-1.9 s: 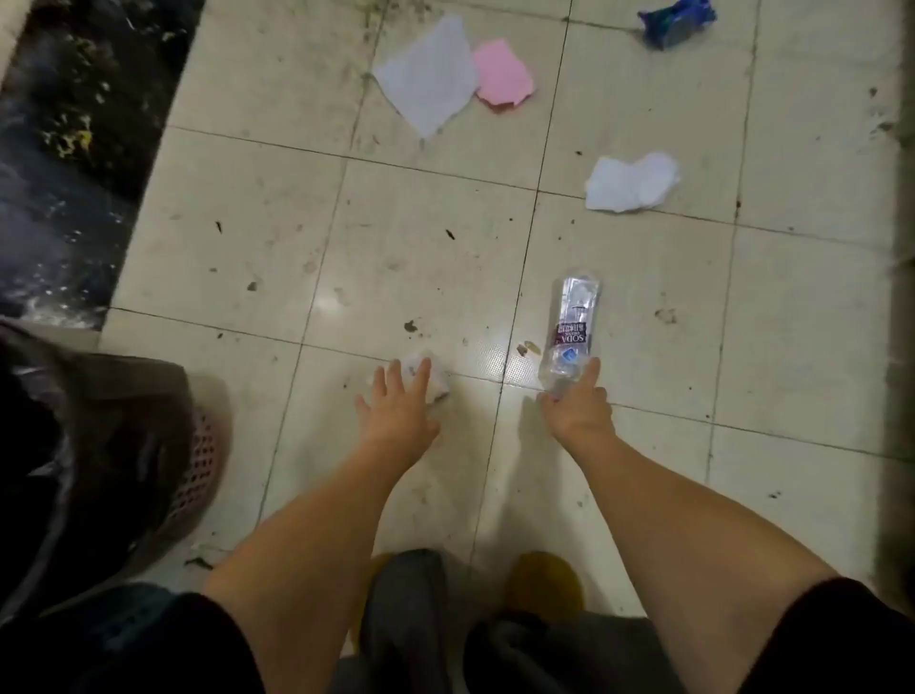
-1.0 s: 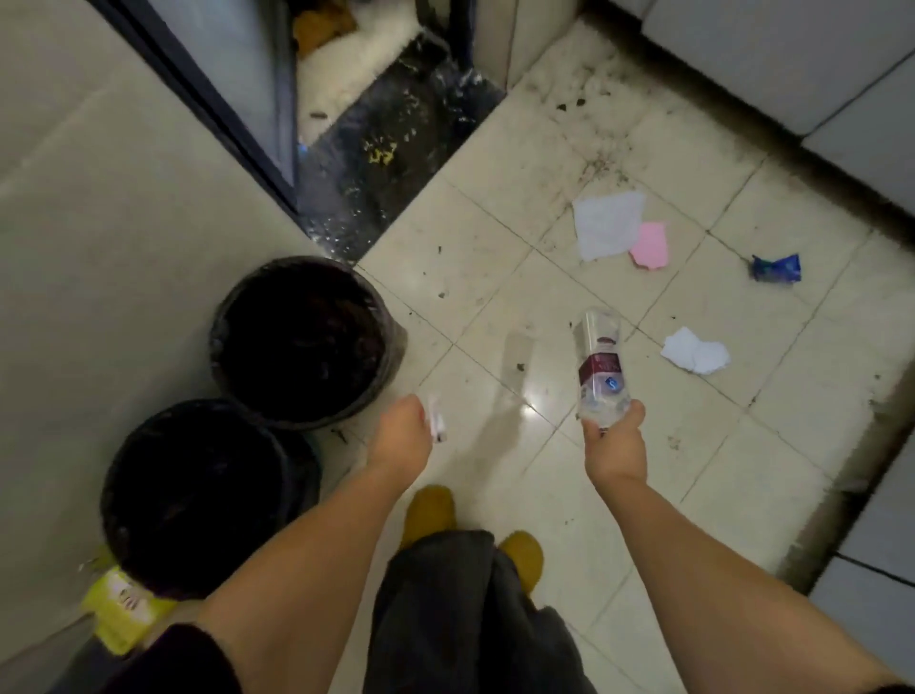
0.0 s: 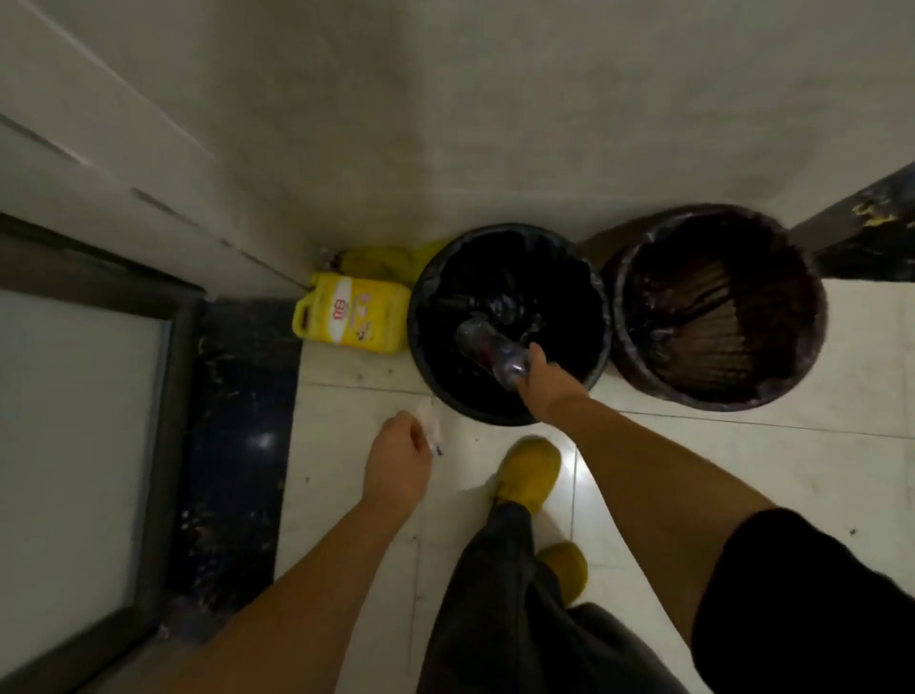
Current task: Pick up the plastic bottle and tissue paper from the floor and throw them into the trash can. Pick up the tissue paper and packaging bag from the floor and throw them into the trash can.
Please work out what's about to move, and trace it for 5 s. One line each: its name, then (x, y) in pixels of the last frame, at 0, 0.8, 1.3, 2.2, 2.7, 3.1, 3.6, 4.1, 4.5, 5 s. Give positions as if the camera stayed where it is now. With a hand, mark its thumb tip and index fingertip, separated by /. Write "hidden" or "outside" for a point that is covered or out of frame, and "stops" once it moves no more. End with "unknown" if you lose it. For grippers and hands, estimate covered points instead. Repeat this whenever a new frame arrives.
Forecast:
small crumpled white tissue: (427, 426) (640, 313) (702, 316) stops
left hand: (415, 435)/(420, 452) (643, 299)/(643, 312) (691, 323)/(686, 311) outside outside outside outside outside outside outside
right hand: (519, 376)/(536, 339) (725, 401)/(729, 373) (701, 406)/(695, 391) unknown

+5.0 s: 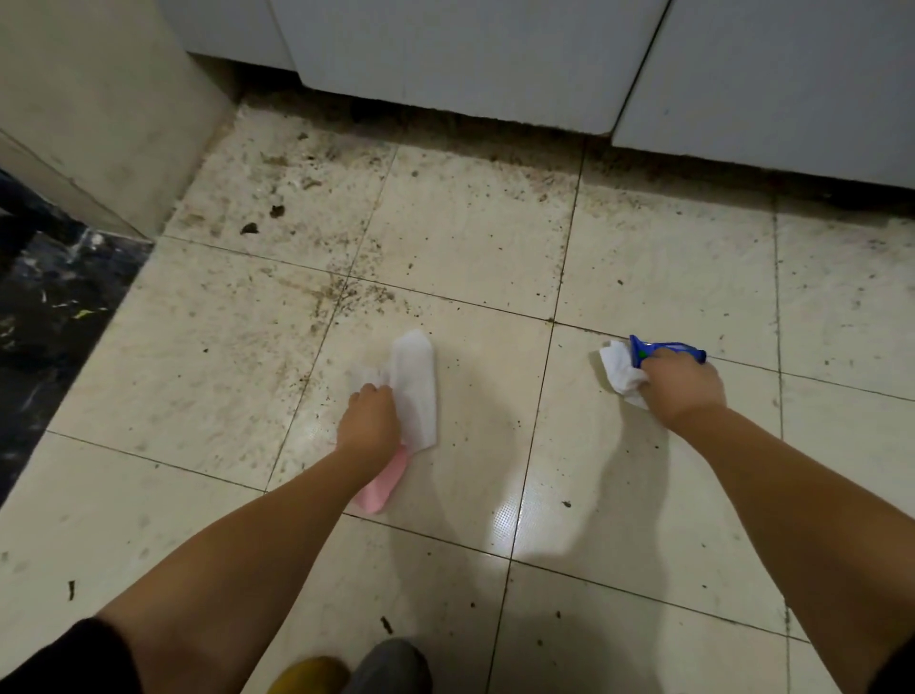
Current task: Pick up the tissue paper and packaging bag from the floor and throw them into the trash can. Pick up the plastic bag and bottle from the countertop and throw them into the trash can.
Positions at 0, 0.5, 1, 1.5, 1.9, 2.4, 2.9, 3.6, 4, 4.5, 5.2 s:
square white tissue sheet: (406, 389) (347, 399) hidden hidden outside outside stops
pink tissue paper: (380, 484) (373, 635) hidden hidden outside outside stops
folded white tissue: (622, 372) (644, 374) hidden hidden outside hidden hidden hidden hidden hidden hidden
blue snack wrapper: (663, 352) (674, 336) hidden hidden outside outside stops
left hand: (385, 417)/(386, 412) (310, 482)/(331, 489) unknown
right hand: (656, 387)/(655, 386) (743, 389)/(723, 371) unknown

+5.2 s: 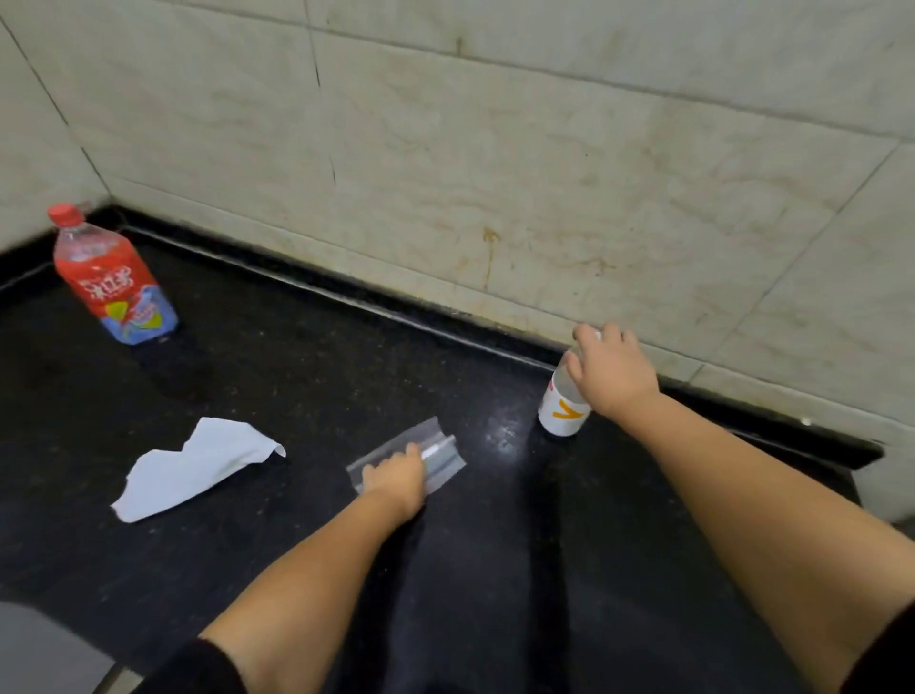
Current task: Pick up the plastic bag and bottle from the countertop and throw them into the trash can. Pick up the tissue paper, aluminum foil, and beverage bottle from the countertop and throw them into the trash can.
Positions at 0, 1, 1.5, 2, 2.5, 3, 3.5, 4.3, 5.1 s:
clear bottle with white and yellow label: (569, 393) outside hidden hidden hidden hidden hidden hidden hidden
right hand: (573, 354)/(585, 338) outside unknown

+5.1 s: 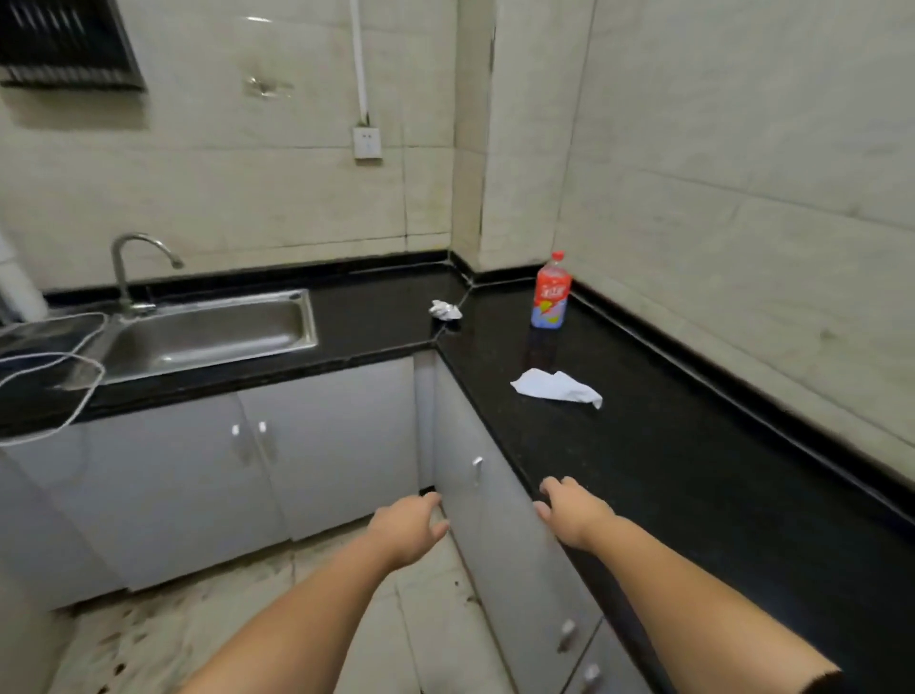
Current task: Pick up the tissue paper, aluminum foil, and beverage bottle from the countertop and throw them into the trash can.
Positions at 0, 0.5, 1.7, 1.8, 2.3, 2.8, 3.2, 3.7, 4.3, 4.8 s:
long white tissue: (558, 388) (558, 388) (534, 327) (540, 304) (553, 285) (465, 277) (362, 319) (256, 518) outside hidden
crumpled aluminum foil: (445, 310) (445, 310) (451, 305) (450, 297) (443, 285) (373, 290) (226, 375) outside hidden hidden
red and blue beverage bottle: (550, 293) (550, 293) (550, 293) (550, 293) (541, 293) (441, 275) (324, 325) (202, 566) hidden hidden
left hand: (447, 519)/(437, 501) (453, 379)/(450, 371) (448, 306)/(447, 304) (448, 298)/(446, 297) (441, 285)/(439, 284) (372, 291)/(368, 289) (231, 373)/(223, 377) outside unknown
right hand: (535, 501)/(545, 496) (523, 387)/(535, 374) (537, 305)/(544, 309) (534, 277)/(550, 277) (549, 257)/(562, 258) (458, 250)/(471, 252) (335, 295)/(346, 294) (181, 513)/(201, 500) unknown

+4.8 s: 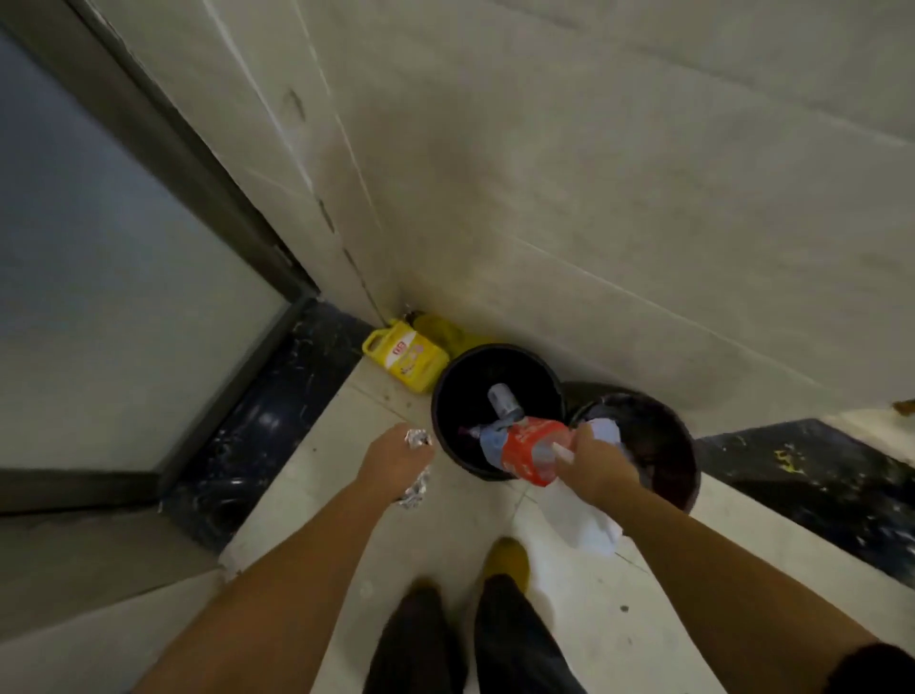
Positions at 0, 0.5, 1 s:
long white tissue: (583, 518) (498, 480) (612, 468)
crumpled aluminum foil: (416, 461) (429, 465) (547, 426)
red and blue beverage bottle: (525, 448) (484, 413) (516, 386)
left hand: (429, 442)/(423, 454) (436, 458)/(435, 457) (556, 421)/(548, 422)
right hand: (555, 450)/(581, 438) (498, 451)/(520, 439) (619, 431)/(626, 436)

